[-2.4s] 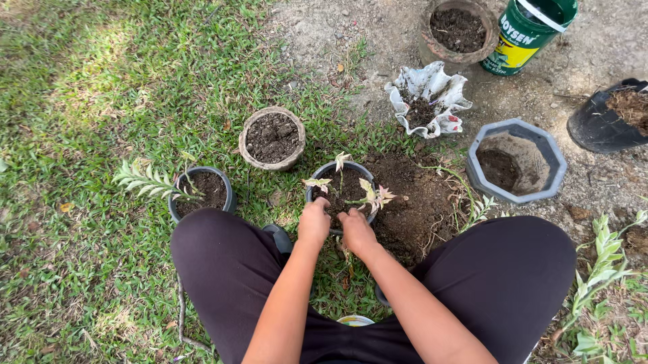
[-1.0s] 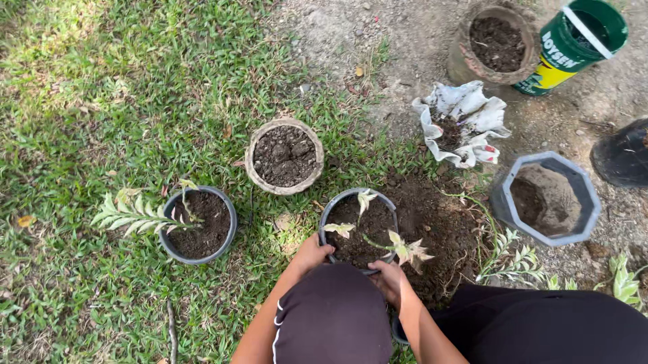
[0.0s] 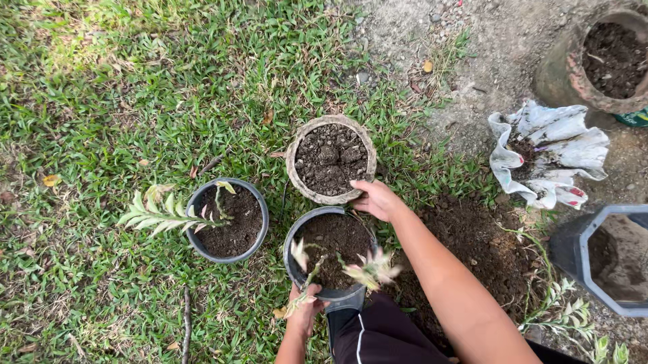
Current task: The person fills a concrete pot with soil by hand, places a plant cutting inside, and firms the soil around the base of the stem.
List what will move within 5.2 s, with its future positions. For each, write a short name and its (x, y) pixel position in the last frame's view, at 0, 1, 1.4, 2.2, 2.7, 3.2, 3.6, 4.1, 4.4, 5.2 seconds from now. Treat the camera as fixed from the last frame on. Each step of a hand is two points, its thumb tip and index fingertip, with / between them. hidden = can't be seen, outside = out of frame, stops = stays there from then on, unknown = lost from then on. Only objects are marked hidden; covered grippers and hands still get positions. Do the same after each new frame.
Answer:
round gray plastic pot with pink-leaved cuttings: (331, 253) (304, 179) (290, 140) (292, 146) (286, 152) stops
small round beige concrete pot: (331, 160) (409, 193) (409, 206) (407, 206) (407, 205) (402, 202) (397, 191) (397, 202) (399, 212) (394, 261)
left hand: (317, 287)/(310, 276) (293, 220)/(286, 217) (292, 177)/(286, 175) (295, 182)/(294, 184) (322, 191)/(302, 169) (366, 163)/(354, 155) (418, 241)/(406, 234) (394, 261)/(380, 240) (357, 247)/(351, 238) (347, 246)/(353, 249)
right hand: (354, 182)/(352, 185) (424, 223)/(421, 221) (425, 236)/(419, 235) (422, 235)/(416, 235) (422, 235)/(415, 234) (416, 242)/(411, 242) (406, 291)/(407, 282) (434, 326)/(430, 302) (399, 279)/(397, 261) (413, 311)/(426, 298)

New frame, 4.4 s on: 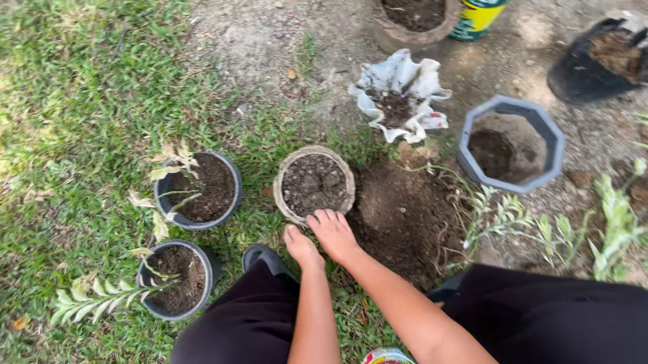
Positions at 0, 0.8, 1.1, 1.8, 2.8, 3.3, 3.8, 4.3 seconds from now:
small round beige concrete pot: (314, 186) (328, 225) (344, 224) (386, 207) (391, 199) (351, 194) (312, 201) (293, 203)
left hand: (292, 227)/(289, 224) (288, 232)/(300, 234) (307, 222)/(319, 216) (366, 197)/(355, 189) (386, 199)/(370, 181) (308, 209)/(320, 200) (305, 223)/(292, 216) (287, 231)/(272, 223)
right hand: (321, 232)/(313, 220) (334, 249)/(341, 235) (367, 238)/(374, 224) (423, 216)/(423, 210) (436, 209)/(425, 204) (394, 214)/(393, 198) (326, 239)/(318, 231) (381, 202)/(403, 177)

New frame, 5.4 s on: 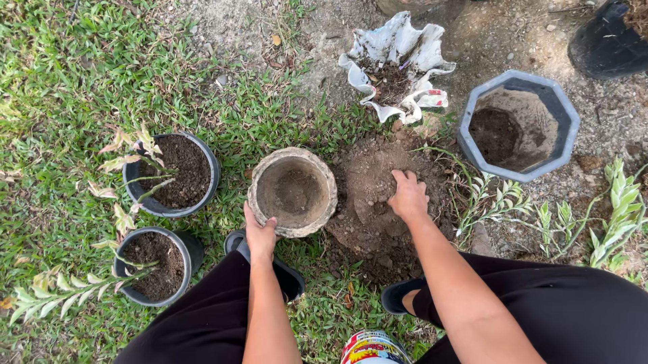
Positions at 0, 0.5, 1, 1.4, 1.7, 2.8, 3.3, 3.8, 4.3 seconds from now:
handful of dark soil: hidden hidden hidden (384, 217) (385, 216) (384, 206) (372, 194) (286, 209) (289, 198)
left hand: (274, 218)/(245, 200) (339, 187)/(336, 168) (367, 193)/(353, 179) (373, 202)/(361, 196) (377, 190)/(373, 186) (367, 191)/(367, 187) (359, 189)/(363, 184) (257, 198)/(272, 189) (276, 191)/(276, 183)
right hand: (391, 205)/(395, 173) (395, 192)/(400, 179) (401, 197)/(427, 195) (386, 201)/(406, 197) (396, 199)/(398, 197) (406, 187)/(390, 183) (368, 186)/(367, 182) (293, 186)/(291, 181) (292, 185)/(292, 176)

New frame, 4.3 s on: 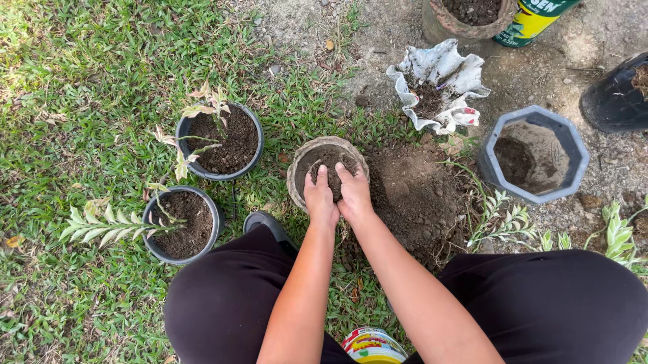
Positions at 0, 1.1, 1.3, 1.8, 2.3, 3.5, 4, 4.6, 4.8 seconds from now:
right hand: (339, 164)/(339, 158) (326, 168)/(327, 153) (337, 153)/(332, 148) (333, 160)/(331, 152) (331, 158)/(332, 169) (331, 186)/(335, 177) (335, 194)/(334, 194) (342, 160)/(338, 170) (342, 157)/(331, 166)

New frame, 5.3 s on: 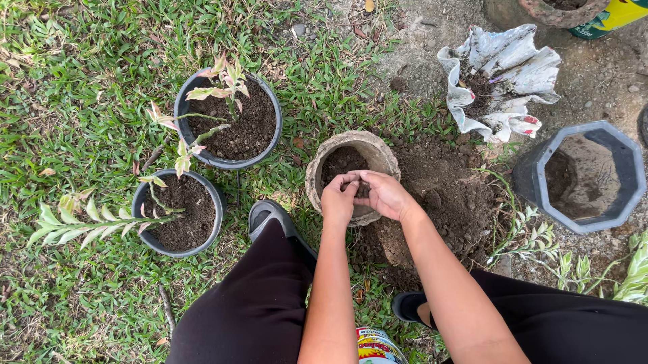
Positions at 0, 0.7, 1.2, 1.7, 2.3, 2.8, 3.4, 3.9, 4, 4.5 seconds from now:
small round beige concrete pot: (352, 178) (352, 178) (352, 178) (352, 178) (352, 178) (353, 177) (352, 194) (354, 187) (348, 186) (354, 190)
left hand: (357, 183)/(357, 180) (356, 183)/(356, 175) (343, 176)/(341, 176) (308, 170)/(310, 167) (304, 171)/(306, 168) (288, 173)/(290, 170) (292, 189)/(289, 183) (321, 165)/(322, 162) (335, 147)/(326, 133) (317, 191)/(307, 196)
right hand: (364, 174)/(350, 175) (368, 188)/(358, 171) (361, 192)/(354, 184) (351, 174)/(356, 165) (346, 174)/(346, 176) (378, 175)/(404, 162) (378, 208)/(394, 194) (385, 207)/(395, 189) (383, 211)/(389, 193) (351, 207)/(336, 183)

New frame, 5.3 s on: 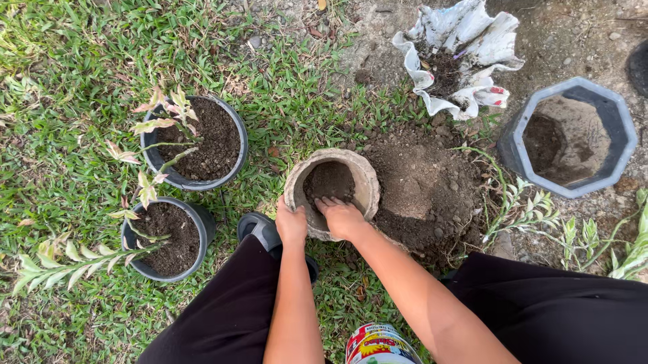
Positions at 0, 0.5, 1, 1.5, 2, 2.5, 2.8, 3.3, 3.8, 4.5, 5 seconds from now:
handful of dark soil: hidden hidden (412, 194) (415, 202) (358, 208) (338, 208) (334, 196) (325, 189) (327, 189) (332, 191) (345, 187)
left hand: (301, 207)/(280, 195) (362, 184)/(360, 174) (402, 178)/(390, 169) (423, 199)/(409, 191) (353, 201)/(345, 191) (332, 193)/(324, 181) (326, 188)/(322, 178) (333, 190)/(315, 173) (313, 183)/(307, 170) (310, 189)/(311, 176) (307, 181)/(317, 188)
right hand: (335, 219)/(319, 199) (421, 163)/(429, 152) (421, 178)/(428, 170) (429, 196)/(421, 192) (371, 187)/(362, 180) (346, 188)/(340, 179) (351, 175)/(342, 170) (339, 168)/(326, 166) (342, 178)/(338, 164) (343, 182)/(344, 168) (351, 194)/(338, 172)

